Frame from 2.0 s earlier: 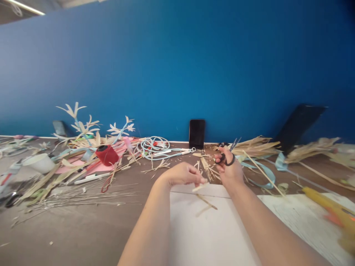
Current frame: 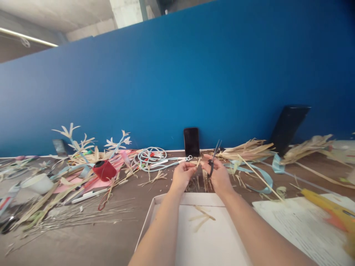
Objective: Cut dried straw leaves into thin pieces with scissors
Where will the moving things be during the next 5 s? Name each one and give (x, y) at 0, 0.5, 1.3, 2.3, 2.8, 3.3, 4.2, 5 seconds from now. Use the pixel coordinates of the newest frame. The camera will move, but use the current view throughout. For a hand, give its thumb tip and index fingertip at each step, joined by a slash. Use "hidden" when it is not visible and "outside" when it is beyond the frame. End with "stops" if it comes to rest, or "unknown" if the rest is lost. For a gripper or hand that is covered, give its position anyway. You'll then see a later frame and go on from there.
black-handled scissors: (214, 159) (215, 159) (196, 172) (195, 171) (195, 171) (196, 171) (209, 162) (195, 171)
long dried straw strip: (198, 163) (200, 168) (187, 161) (187, 162) (186, 162) (186, 163) (196, 165) (188, 162)
left hand: (198, 167)/(195, 167) (201, 169)/(199, 168) (186, 160)/(187, 161) (188, 160)/(189, 161) (187, 160)/(189, 161) (187, 160)/(189, 162) (199, 170)/(197, 172) (188, 162)/(189, 162)
right hand: (202, 162)/(205, 155) (203, 162)/(205, 155) (188, 175)/(187, 171) (189, 175)/(187, 172) (188, 175)/(187, 172) (189, 174)/(188, 170) (199, 166)/(199, 156) (188, 175)/(187, 174)

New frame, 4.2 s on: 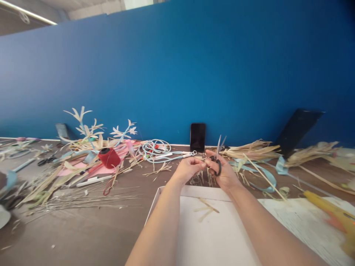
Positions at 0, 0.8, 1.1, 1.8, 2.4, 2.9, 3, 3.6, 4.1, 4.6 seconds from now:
black-handled scissors: (217, 157) (202, 165) (202, 165) (211, 161) (214, 159) (213, 160) (213, 160) (201, 168) (201, 168) (212, 159)
long dried straw strip: (204, 160) (195, 156) (195, 156) (196, 160) (199, 158) (201, 160) (201, 159) (192, 156) (192, 156) (201, 158)
left hand: (207, 164)/(204, 166) (196, 156)/(196, 156) (195, 156)/(196, 156) (194, 155)/(192, 155) (197, 160)/(195, 158) (201, 164)/(202, 166) (200, 164)/(201, 165) (192, 155)/(193, 157) (192, 156)/(193, 157) (198, 157)/(196, 156)
right hand: (207, 160)/(207, 151) (196, 168)/(193, 168) (196, 168)/(193, 167) (202, 164)/(200, 156) (205, 161)/(206, 153) (204, 163)/(204, 154) (203, 163)/(204, 154) (195, 170)/(192, 169) (195, 169)/(195, 175) (202, 163)/(201, 155)

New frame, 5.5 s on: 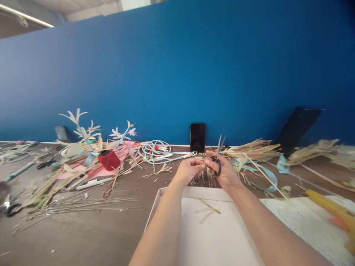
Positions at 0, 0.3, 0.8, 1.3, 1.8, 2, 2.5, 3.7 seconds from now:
black-handled scissors: (217, 157) (206, 162) (203, 166) (202, 167) (202, 166) (202, 167) (210, 159) (226, 157)
long dried straw strip: (204, 161) (196, 161) (193, 156) (193, 156) (193, 156) (194, 155) (198, 157) (205, 229)
left hand: (207, 165)/(204, 166) (197, 157)/(197, 158) (196, 154)/(195, 155) (195, 155)/(195, 154) (195, 155)/(195, 154) (195, 155)/(195, 155) (194, 154)/(194, 156) (202, 173)/(202, 174)
right hand: (207, 161)/(207, 151) (200, 164)/(197, 159) (196, 169)/(192, 167) (195, 170)/(192, 168) (195, 170)/(192, 168) (195, 171)/(192, 168) (203, 159)/(201, 160) (218, 153)/(216, 155)

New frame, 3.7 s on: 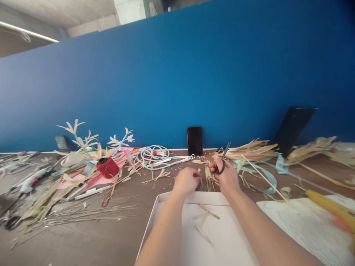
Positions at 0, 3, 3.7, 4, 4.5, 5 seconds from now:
black-handled scissors: (222, 160) (217, 157) (218, 156) (218, 157) (217, 157) (208, 161)
left hand: (200, 177)/(201, 179) (197, 163)/(197, 164) (203, 164)/(205, 159) (205, 162)/(205, 158) (199, 158)/(197, 156) (197, 157)/(195, 155)
right hand: (215, 156)/(213, 158) (209, 154)/(208, 152) (208, 159)/(211, 151) (209, 159)/(211, 153) (208, 158)/(211, 153) (201, 163)/(204, 152)

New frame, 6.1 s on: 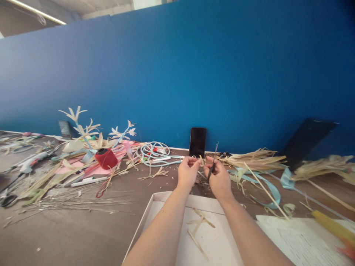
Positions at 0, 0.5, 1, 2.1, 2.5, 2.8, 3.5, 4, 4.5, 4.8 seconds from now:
black-handled scissors: (212, 166) (208, 166) (203, 171) (205, 168) (201, 171) (201, 171) (201, 172) (200, 172) (212, 164) (218, 163)
pale dried straw leaf piece: (201, 160) (197, 160) (196, 156) (192, 159) (192, 154) (191, 153) (191, 154) (191, 153) (195, 155) (201, 162)
left hand: (201, 159)/(198, 160) (198, 158)/(197, 158) (194, 156)/(196, 157) (190, 153)/(188, 154) (189, 151)/(187, 153) (190, 151)/(189, 151) (189, 152)/(189, 150) (189, 152)/(189, 150) (193, 154)/(191, 154) (201, 164)/(199, 161)
right hand: (205, 166)/(207, 157) (199, 167)/(200, 160) (195, 172)/(192, 168) (197, 168)/(196, 165) (194, 171)/(191, 167) (194, 171)/(191, 169) (193, 172)/(191, 170) (192, 172)/(190, 171) (201, 166)/(203, 157) (206, 164)/(210, 155)

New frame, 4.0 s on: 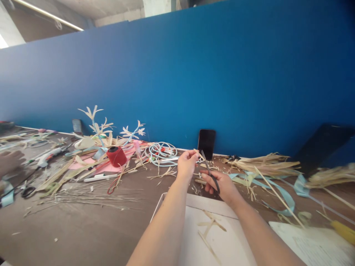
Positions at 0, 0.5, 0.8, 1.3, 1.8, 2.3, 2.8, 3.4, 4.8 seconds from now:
black-handled scissors: (210, 174) (222, 167) (229, 166) (224, 167) (223, 167) (226, 168) (213, 171) stops
pale dried straw leaf piece: (200, 155) (205, 157) (211, 164) (209, 163) (208, 163) (211, 162) (201, 156) (200, 154) (198, 154)
left hand: (199, 153)/(198, 152) (203, 156)/(201, 155) (212, 166)/(209, 163) (209, 162)/(207, 161) (208, 161)/(207, 162) (214, 166)/(215, 163) (204, 156)/(202, 158) (202, 154)/(201, 156) (201, 154)/(200, 155)
right hand: (203, 174)/(200, 173) (211, 168)/(212, 160) (217, 167)/(220, 157) (212, 169)/(214, 160) (211, 169)/(213, 161) (216, 168)/(213, 160) (206, 173)/(202, 167) stops

